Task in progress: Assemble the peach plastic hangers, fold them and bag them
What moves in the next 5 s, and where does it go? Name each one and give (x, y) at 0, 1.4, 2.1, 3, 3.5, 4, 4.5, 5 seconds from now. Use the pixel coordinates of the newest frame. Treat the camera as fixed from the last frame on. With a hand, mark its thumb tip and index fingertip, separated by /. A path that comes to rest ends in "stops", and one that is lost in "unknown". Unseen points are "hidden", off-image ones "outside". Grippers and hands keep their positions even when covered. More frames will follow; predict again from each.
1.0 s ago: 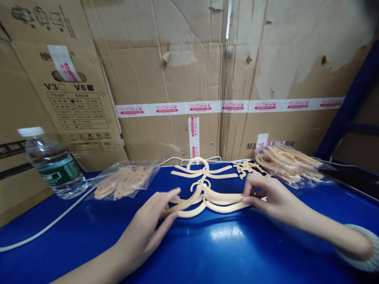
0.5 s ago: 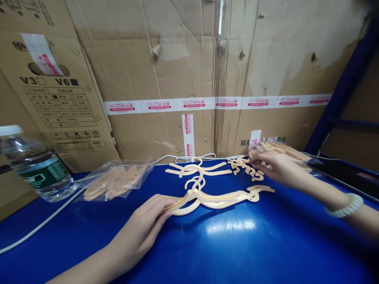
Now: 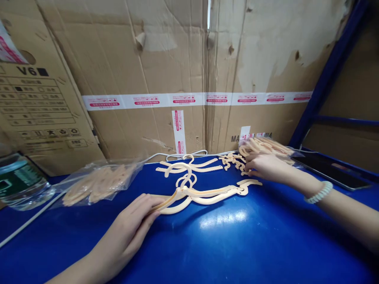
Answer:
peach plastic hanger body: (182, 192) (177, 188) (169, 176) (172, 182) (173, 183) (176, 188) (177, 189) (181, 195)
peach hooked hanger end piece: hidden (219, 167) (205, 185) (244, 167) (238, 165) (239, 167) (236, 180) (238, 183)
left hand: (158, 212)/(172, 199) (155, 210)/(168, 200) (152, 202)/(160, 196) (153, 204)/(162, 199) (154, 206)/(163, 202) (155, 208)/(167, 202) (154, 208)/(167, 203) (154, 213)/(167, 206)

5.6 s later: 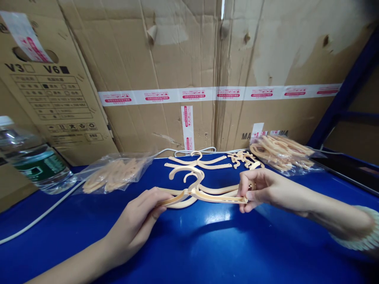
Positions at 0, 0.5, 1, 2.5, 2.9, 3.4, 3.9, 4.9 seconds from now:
peach plastic hanger body: (189, 192) (188, 190) (185, 188) (198, 197) (199, 194) (199, 191) stops
peach hooked hanger end piece: (253, 175) (254, 166) (252, 168) (262, 213) (255, 194) (257, 195) (261, 190) (266, 197)
left hand: (163, 205)/(175, 202) (163, 204)/(177, 200) (162, 203)/(176, 198) (167, 211)/(179, 216) (166, 211)/(184, 205) (166, 211)/(184, 201) stops
right hand: (240, 200)/(247, 197) (235, 190)/(237, 188) (235, 194)/(235, 191) (247, 207)/(249, 209) (249, 192)/(248, 195) (250, 188)/(255, 191) (248, 165)/(262, 172) (254, 158)/(267, 167)

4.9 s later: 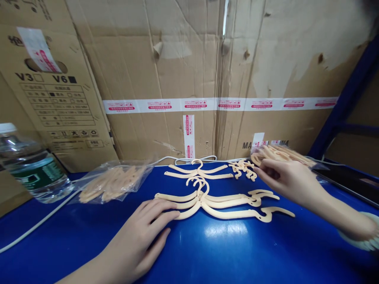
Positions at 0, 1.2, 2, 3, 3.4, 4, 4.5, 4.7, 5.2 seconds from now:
peach plastic hanger body: (198, 174) (198, 174) (199, 174) (208, 158) (187, 186) (191, 196) (191, 195) (189, 195) (187, 194)
peach hooked hanger end piece: hidden hidden hidden hidden hidden hidden hidden (243, 168) (234, 169)
left hand: (165, 225)/(184, 215) (166, 225)/(186, 220) (166, 226)/(185, 223) (157, 213)/(167, 190) (159, 212)/(171, 192) (163, 217)/(179, 207) (163, 215)/(180, 205) (162, 215)/(179, 206) (160, 214)/(177, 204)
right hand: (256, 169)/(270, 179) (249, 169)/(245, 172) (233, 184)/(224, 181) (247, 174)/(240, 166) (233, 204)/(226, 194) (255, 173)/(250, 174) (243, 178)/(237, 182) (248, 170)/(241, 171) (248, 173)/(241, 173)

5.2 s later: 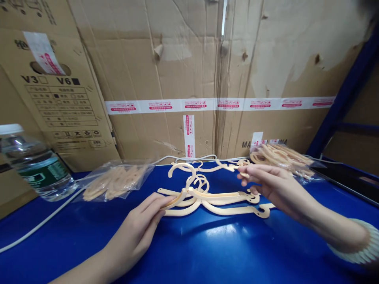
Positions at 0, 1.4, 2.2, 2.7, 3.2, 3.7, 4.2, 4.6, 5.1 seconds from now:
peach plastic hanger body: (187, 192) (194, 201) (186, 182) (198, 207) (202, 205) (202, 201) stops
peach hooked hanger end piece: (232, 166) (244, 176) (261, 204) (271, 222) (267, 207) (262, 201) (262, 200) (267, 205) (267, 205)
left hand: (162, 210)/(178, 200) (163, 214)/(179, 204) (164, 209)/(176, 199) (167, 223)/(176, 226) (167, 221)/(179, 220) (166, 222)/(182, 211) stops
right hand: (246, 170)/(240, 171) (235, 194)/(242, 194) unknown

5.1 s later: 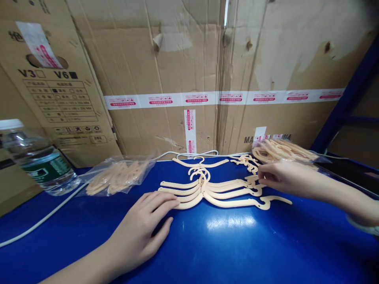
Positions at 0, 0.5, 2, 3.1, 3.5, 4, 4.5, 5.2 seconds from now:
peach plastic hanger body: (201, 165) (201, 165) (198, 166) (202, 189) (199, 186) (198, 186) stops
peach hooked hanger end piece: hidden hidden hidden hidden hidden hidden (255, 160) (260, 171)
left hand: (168, 215)/(184, 205) (167, 216)/(183, 206) (166, 219)/(181, 212) (169, 210)/(182, 206) (167, 206)/(180, 202) stops
right hand: (262, 179)/(267, 184) (259, 178)/(264, 183) (222, 165)/(220, 166) (248, 177)/(249, 180) (272, 169)/(263, 168) (266, 169)/(263, 173) (266, 157)/(257, 157) (248, 184)/(246, 184)

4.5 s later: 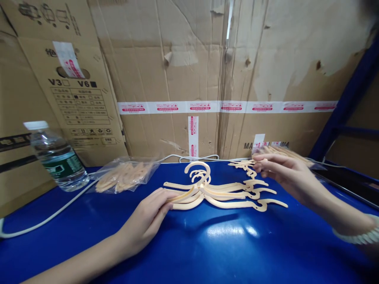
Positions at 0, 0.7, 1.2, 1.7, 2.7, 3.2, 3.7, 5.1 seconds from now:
peach plastic hanger body: (199, 186) (199, 186) (201, 192) (201, 189) (191, 181) (203, 204) (204, 204) (209, 193)
peach hooked hanger end piece: (252, 163) (256, 174) (251, 178) (256, 174) (256, 187) (267, 210) hidden (276, 208)
left hand: (170, 203)/(182, 198) (169, 203)/(181, 199) (169, 204)/(182, 200) (170, 206)/(183, 200) (170, 199)/(176, 197) (175, 213)/(181, 217) (174, 213)/(183, 218) (176, 216)/(190, 202)
right hand: (262, 161)/(255, 161) (245, 185)/(244, 186) (242, 192)/(244, 196) (242, 187)/(247, 191) (257, 184)/(252, 183) (266, 204)/(266, 203) (239, 197)/(228, 191) (239, 167)/(238, 167)

